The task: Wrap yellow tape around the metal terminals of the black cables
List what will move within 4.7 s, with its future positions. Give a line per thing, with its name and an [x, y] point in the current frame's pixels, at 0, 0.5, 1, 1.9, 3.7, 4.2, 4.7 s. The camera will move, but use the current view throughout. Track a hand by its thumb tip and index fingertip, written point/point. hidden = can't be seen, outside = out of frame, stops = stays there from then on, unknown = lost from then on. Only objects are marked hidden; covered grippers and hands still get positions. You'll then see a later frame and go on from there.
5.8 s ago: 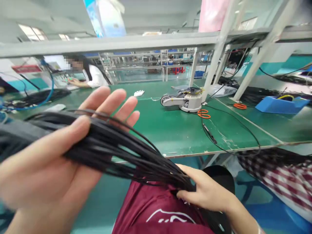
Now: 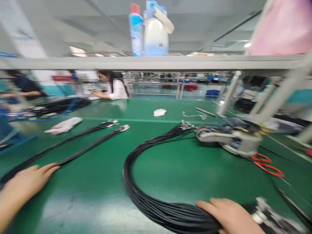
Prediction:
black cable with metal terminal: hidden hidden hidden [193, 217] hidden hidden [251, 209]

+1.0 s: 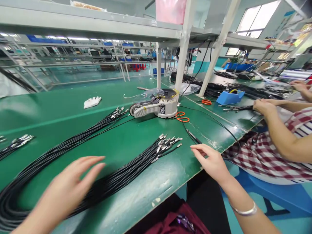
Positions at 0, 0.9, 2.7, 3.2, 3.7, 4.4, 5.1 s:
black cable with metal terminal: hidden [121, 194] hidden hidden [164, 157] [129, 187] [130, 185]
piece of yellow tape: hidden hidden hidden hidden [172, 101] [169, 161] [169, 159]
right hand: [193, 150]/[189, 150] [163, 147]/[155, 147] [180, 100]/[180, 103] [169, 95]/[168, 97] [172, 102]/[170, 103] [169, 162]/[169, 165] [168, 160]/[169, 167]

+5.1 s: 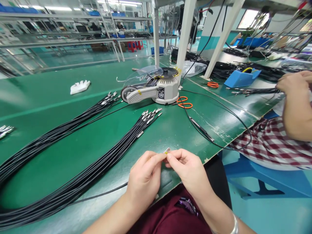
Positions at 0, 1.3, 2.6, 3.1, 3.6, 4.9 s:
black cable with metal terminal: [117, 188] [113, 191] [92, 199] [116, 182] [120, 176] [118, 182]
piece of yellow tape: [166, 153] [163, 151] [166, 162] [173, 160] [174, 165] [174, 164]
left hand: [160, 161]/[169, 157] [159, 156]/[160, 163] [166, 165]/[161, 175] [167, 166]/[169, 165] [172, 167]/[175, 173] [173, 168]/[173, 170]
right hand: [166, 155]/[167, 161] [163, 155]/[164, 159] [177, 157]/[170, 148] [178, 160]/[179, 164] [176, 167]/[175, 167] [178, 164]/[180, 168]

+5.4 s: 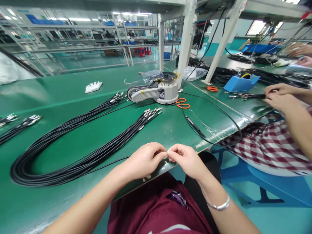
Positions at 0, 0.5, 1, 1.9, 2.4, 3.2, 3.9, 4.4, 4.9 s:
black cable with metal terminal: [119, 160] [123, 161] [139, 164] stops
piece of yellow tape: [166, 154] [166, 155] [161, 168] [161, 168] [161, 168] [161, 168] hidden hidden hidden
piece of yellow tape: hidden hidden hidden hidden hidden hidden hidden [172, 78] [148, 140]
left hand: [166, 154]/[167, 158] [166, 156]/[166, 163] [130, 134]/[129, 129] unknown
right hand: [169, 152]/[170, 157] [169, 154]/[169, 158] [174, 148]/[171, 152] unknown

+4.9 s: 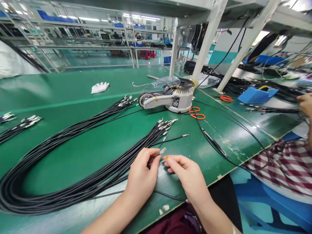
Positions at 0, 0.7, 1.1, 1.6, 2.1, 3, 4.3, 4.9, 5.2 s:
black cable with metal terminal: [156, 156] [156, 158] [156, 157] [155, 158] [155, 157] [152, 160] [162, 170] [167, 174] [169, 174]
piece of yellow tape: [166, 158] [162, 153] [163, 152] [162, 153] [161, 152] [159, 154] [170, 167] [172, 172] [175, 172]
left hand: [159, 157]/[160, 154] [157, 159]/[164, 160] [157, 159]/[165, 157] [158, 159]/[164, 154] [157, 157]/[160, 159] [160, 157]/[158, 168] [163, 174]/[163, 176] [172, 177]/[173, 180] [174, 176]/[175, 179]
right hand: [168, 160]/[164, 162] [163, 155]/[162, 159] [163, 155]/[162, 160] [163, 156]/[162, 160] [163, 156]/[161, 159] [161, 157]/[160, 162] [175, 172]/[175, 169] [178, 174]/[178, 176] [180, 175]/[178, 176]

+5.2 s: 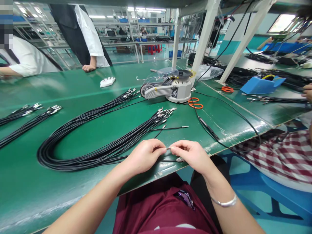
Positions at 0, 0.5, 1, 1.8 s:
black cable with metal terminal: [163, 150] [165, 151] [160, 161] [164, 159]
black cable with metal terminal: [160, 133] [160, 133] [157, 132] [169, 136]
piece of yellow tape: [168, 149] [168, 150] [173, 161] [172, 160]
left hand: [166, 149]/[167, 154] [167, 150]/[168, 156] [160, 134]/[158, 139] [172, 135]/[173, 137]
right hand: [171, 149]/[169, 151] [171, 149]/[169, 151] [177, 160]/[177, 165] [175, 131]/[175, 134]

